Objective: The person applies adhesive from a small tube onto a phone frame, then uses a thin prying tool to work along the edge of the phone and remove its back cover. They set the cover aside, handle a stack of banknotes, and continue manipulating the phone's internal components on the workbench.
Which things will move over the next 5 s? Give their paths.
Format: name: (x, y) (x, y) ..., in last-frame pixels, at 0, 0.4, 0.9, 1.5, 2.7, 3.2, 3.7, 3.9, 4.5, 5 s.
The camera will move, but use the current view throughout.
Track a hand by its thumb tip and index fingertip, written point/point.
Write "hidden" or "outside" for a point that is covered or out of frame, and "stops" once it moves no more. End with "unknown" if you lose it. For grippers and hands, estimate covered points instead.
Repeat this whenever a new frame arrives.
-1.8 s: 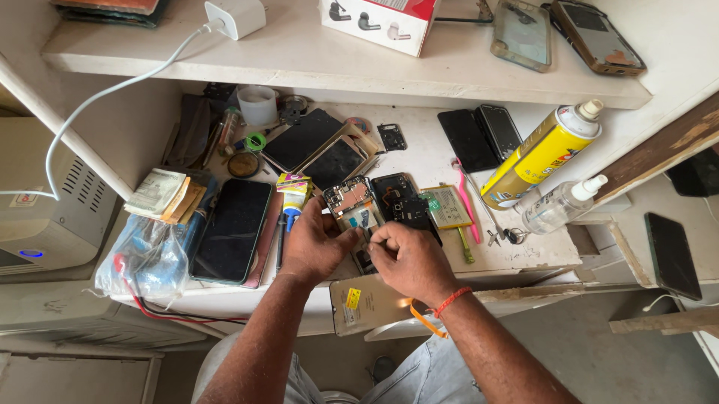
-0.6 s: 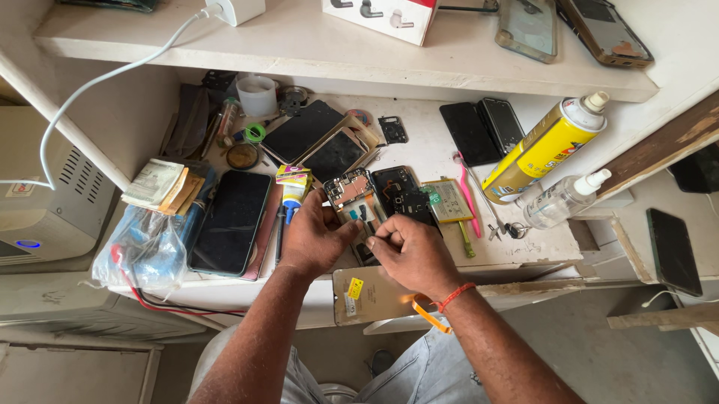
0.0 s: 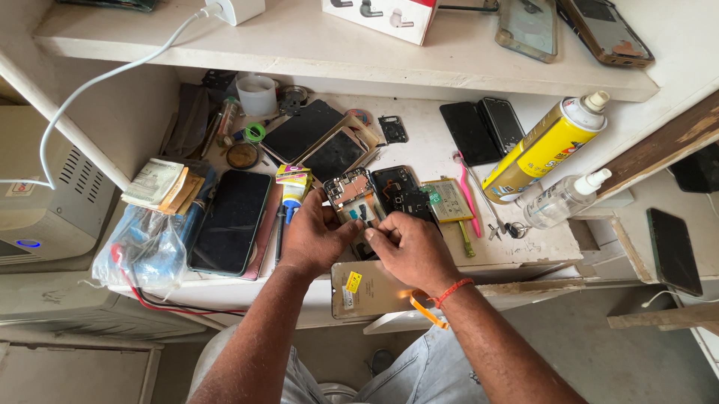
phone mid-frame chassis: (358, 212) (359, 211) (359, 222) (368, 223) (360, 212) (381, 192) (371, 218) (370, 219) (367, 228) (360, 215)
display panel with yellow sticker and orange flex cable: (370, 290) (369, 286) (417, 289) (371, 348) (366, 309) (439, 285) (432, 286) (430, 286) (417, 289) (412, 256)
left hand: (359, 225)/(341, 201) (359, 226)/(342, 203) (356, 226)/(340, 204) (356, 223)/(343, 197) (364, 225)/(351, 206) (338, 187)/(362, 182) (339, 205)/(356, 205) (331, 193)/(361, 205) (331, 199)/(353, 201) (326, 200)/(345, 198)
right hand: (369, 235)/(380, 245) (368, 231)/(387, 242) (443, 235)/(419, 257) (373, 293)/(370, 260) (378, 253)/(381, 241) (404, 229)/(392, 233) (394, 242)/(389, 257) (394, 243)/(388, 254) (393, 257)/(384, 265) (435, 211)/(405, 237)

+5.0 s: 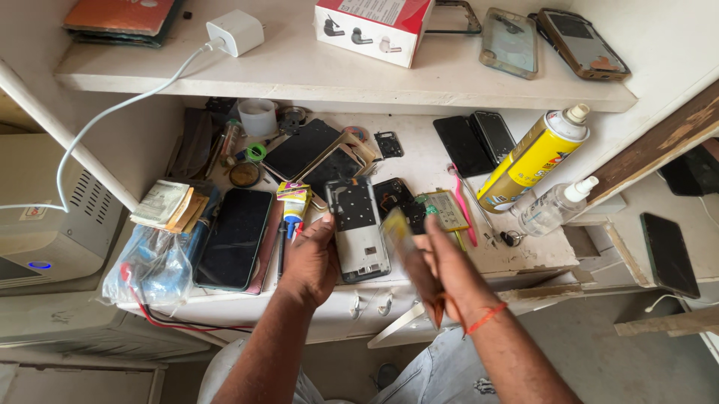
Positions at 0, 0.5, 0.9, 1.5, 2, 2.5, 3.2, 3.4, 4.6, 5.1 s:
phone mid-frame chassis: (358, 229) (357, 232) (368, 254) (356, 238) stops
display panel with yellow sticker and orange flex cable: (412, 267) (446, 212) (441, 202) stops
small yellow glue tube with blue cap: (293, 204) (293, 204) (293, 204) (338, 185) (391, 315) (392, 296) (399, 312) (414, 288) (393, 196) (376, 186)
left hand: (327, 215)/(345, 213) (335, 213)/(350, 218) (347, 224)/(357, 222) (350, 223)/(346, 221) (388, 276)/(381, 291) (381, 280)/(381, 279) (390, 313)/(395, 307) (394, 301)/(384, 282) (344, 238)/(331, 239) (355, 249)/(343, 241)
right hand: (433, 222)/(404, 249) (458, 213)/(456, 212) (325, 191)/(324, 178) (354, 183)/(354, 173) (407, 293)/(413, 284) (405, 294)/(401, 284) (403, 315)/(391, 292) (420, 293)/(406, 283) (392, 199)/(391, 192) (375, 190)/(377, 183)

